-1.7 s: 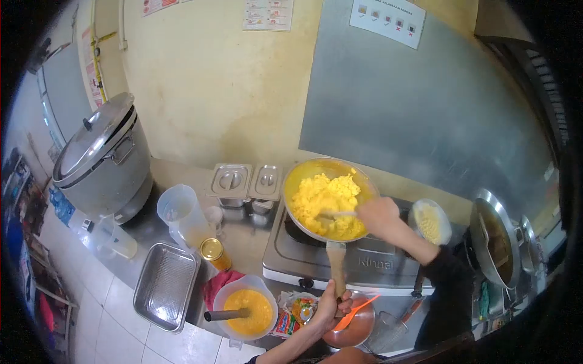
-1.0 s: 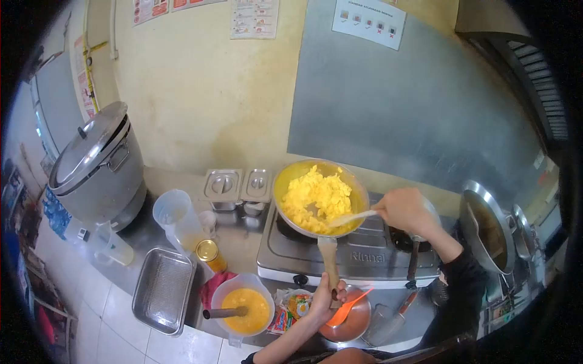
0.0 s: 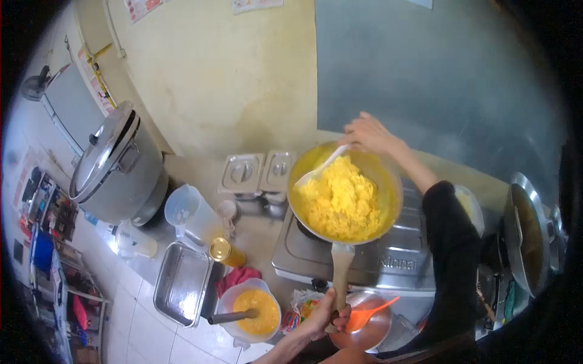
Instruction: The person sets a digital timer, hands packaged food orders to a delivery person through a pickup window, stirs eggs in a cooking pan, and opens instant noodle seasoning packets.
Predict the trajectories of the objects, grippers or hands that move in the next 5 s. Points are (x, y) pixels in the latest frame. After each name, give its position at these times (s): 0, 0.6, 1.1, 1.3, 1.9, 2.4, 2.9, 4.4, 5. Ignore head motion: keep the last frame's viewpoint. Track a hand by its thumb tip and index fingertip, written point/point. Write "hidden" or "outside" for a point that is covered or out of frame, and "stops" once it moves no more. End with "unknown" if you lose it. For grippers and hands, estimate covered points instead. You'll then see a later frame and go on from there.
cream spatula: (319, 169) (362, 236) (354, 167) (357, 196) (357, 177) (354, 235) (369, 173) (347, 201) (321, 189)
left hand: (333, 287)/(352, 290) (328, 286)/(347, 287) (324, 287)/(344, 287) (324, 286)/(344, 288) (326, 287)/(345, 293) (328, 286)/(348, 287) (328, 286)/(347, 289) (322, 283)/(340, 287) (331, 293)/(348, 293)
right hand: (355, 149)/(346, 148) (396, 234)/(397, 230) (372, 177)/(377, 178) (373, 207)/(378, 207) (377, 176)/(381, 179) (382, 229)/(385, 226) (392, 172)/(396, 174) (377, 180)/(361, 183) (344, 194)/(350, 196)

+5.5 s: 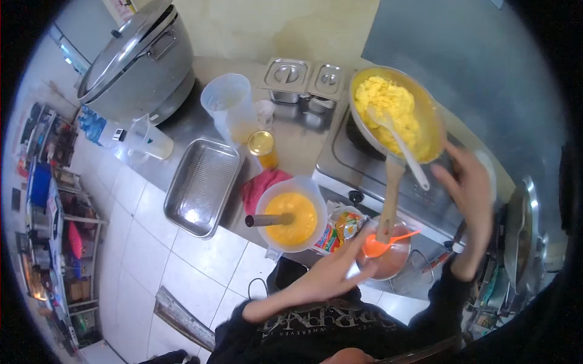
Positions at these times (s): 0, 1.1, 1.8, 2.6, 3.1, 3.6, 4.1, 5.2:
plastic jug of beaten egg with whisk: (291, 216) (132, 204) (148, 167) (156, 157) (165, 154) stops
instant noodle packet: (340, 228) (340, 228) (340, 228) (321, 232) (278, 234) (296, 247) (292, 235) (279, 231)
left hand: (366, 265)/(362, 231) (126, 245)/(126, 242) (133, 188)/(135, 186) (154, 179)/(153, 176) (256, 232)/(258, 213) (275, 227)/(295, 227) (267, 219)/(289, 220) (275, 234)/(264, 230)
right hand: (438, 177)/(445, 152) (280, 254)/(275, 241) (324, 240)/(326, 228) (328, 231)/(333, 224) (295, 239)/(300, 233) (304, 251)/(311, 243) (303, 240)/(307, 237) (311, 220)/(311, 214)

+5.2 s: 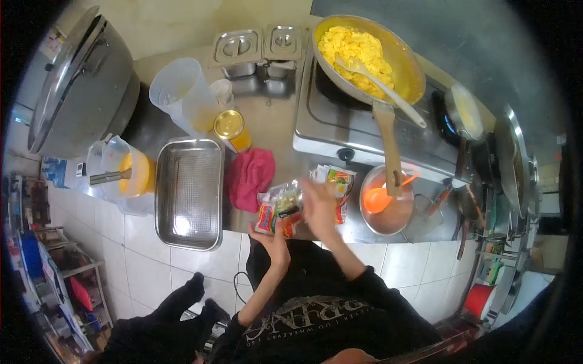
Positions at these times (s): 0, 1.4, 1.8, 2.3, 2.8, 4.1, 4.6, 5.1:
instant noodle packet: (336, 187) (326, 225) (320, 219) (307, 220) (310, 237) (283, 162) stops
instant noodle packet: hidden (330, 187) (330, 187) (330, 187) (330, 187) (332, 213) (343, 237) (312, 224)
left hand: (272, 219)/(257, 217) (312, 224)/(315, 210) (303, 221)/(300, 209) (303, 230)/(297, 219) (291, 247)/(287, 242) (332, 232)/(312, 202) (332, 239)/(334, 225) (312, 231)/(303, 216)
right hand: (307, 192)/(305, 186) (351, 227)/(349, 222) (377, 221)/(381, 218) (332, 235)/(333, 228) (338, 206)/(338, 204) (348, 231)/(344, 224) (359, 241)/(360, 235) (362, 209)/(359, 203)

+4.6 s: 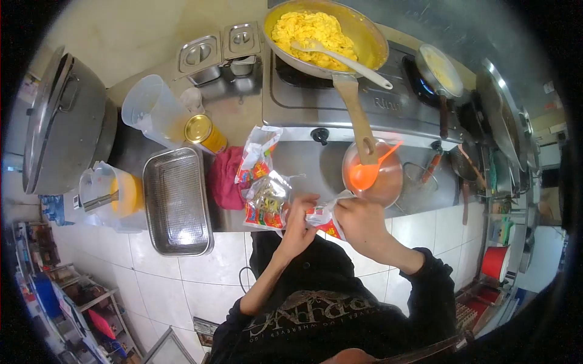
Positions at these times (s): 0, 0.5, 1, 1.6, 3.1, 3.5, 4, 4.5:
instant noodle packet: (265, 210) (265, 210) (265, 210) (265, 210) (254, 215) (250, 209) (248, 203) (248, 203)
instant noodle packet: (258, 156) (258, 156) (258, 156) (258, 156) (268, 188) (266, 181) (268, 172) (268, 172)
instant noodle packet: (325, 217) (292, 210) (247, 254) (267, 230) (266, 208) hidden hidden hidden
silver seasoning sachets: (270, 191) (270, 191) (270, 191) (258, 192) (306, 164) (301, 165) (313, 209) (289, 211)
clear oil and sauce sachet: hidden (316, 190) (293, 191) hidden (306, 170) stops
left hand: (318, 222)/(315, 208) (295, 217)/(283, 203) (238, 259)/(235, 250) (260, 235)/(255, 218) (281, 224)/(266, 208) (285, 209)/(271, 192) (301, 213)/(285, 191) (274, 204)/(282, 199)
right hand: (342, 219)/(342, 213) (333, 184)/(330, 178) (298, 178)/(296, 175) (266, 208)/(267, 190) (317, 164)/(317, 149) (313, 169)/(316, 159) (322, 197)/(327, 193) (295, 197)/(311, 200)

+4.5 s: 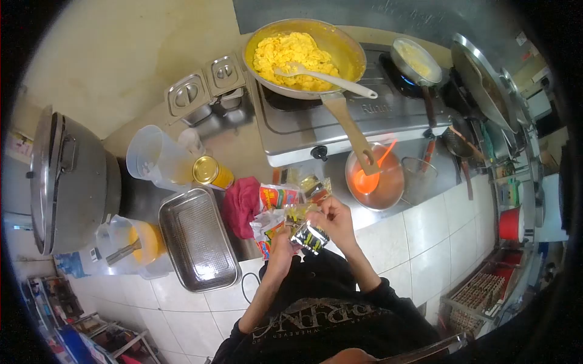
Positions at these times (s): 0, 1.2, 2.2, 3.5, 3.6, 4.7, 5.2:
silver seasoning sachets: (307, 230) (341, 273) (280, 239) (384, 314) (384, 331) (463, 305) (516, 264)
left hand: (292, 226)/(297, 220) (308, 267)/(305, 230) (284, 248)/(280, 233) (377, 314)/(382, 304) (378, 327)/(389, 316) (529, 285)/(532, 287) (515, 263)/(513, 263)
right hand: (310, 216)/(324, 216) (346, 269)/(347, 263) (329, 189)/(333, 192) (384, 320)/(383, 317) (384, 337)/(377, 333) (465, 305)/(458, 309) (517, 266)/(515, 267)

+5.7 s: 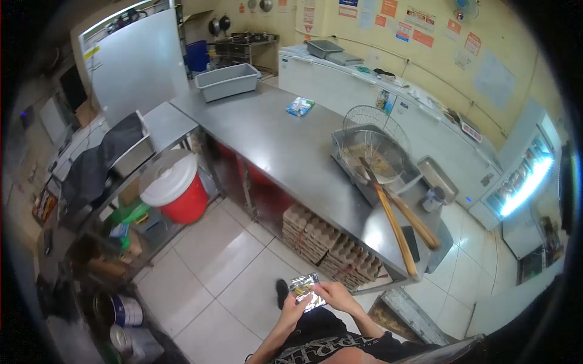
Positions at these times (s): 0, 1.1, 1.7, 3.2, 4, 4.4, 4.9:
silver seasoning sachets: (307, 291) (275, 177) (285, 214) outside hidden hidden hidden
left hand: (308, 295)/(307, 288) (276, 179)/(280, 181) (284, 206)/(290, 205) (374, 339)/(368, 346) unknown
right hand: (314, 289)/(313, 289) (278, 170)/(277, 178) (287, 217)/(288, 224) outside unknown

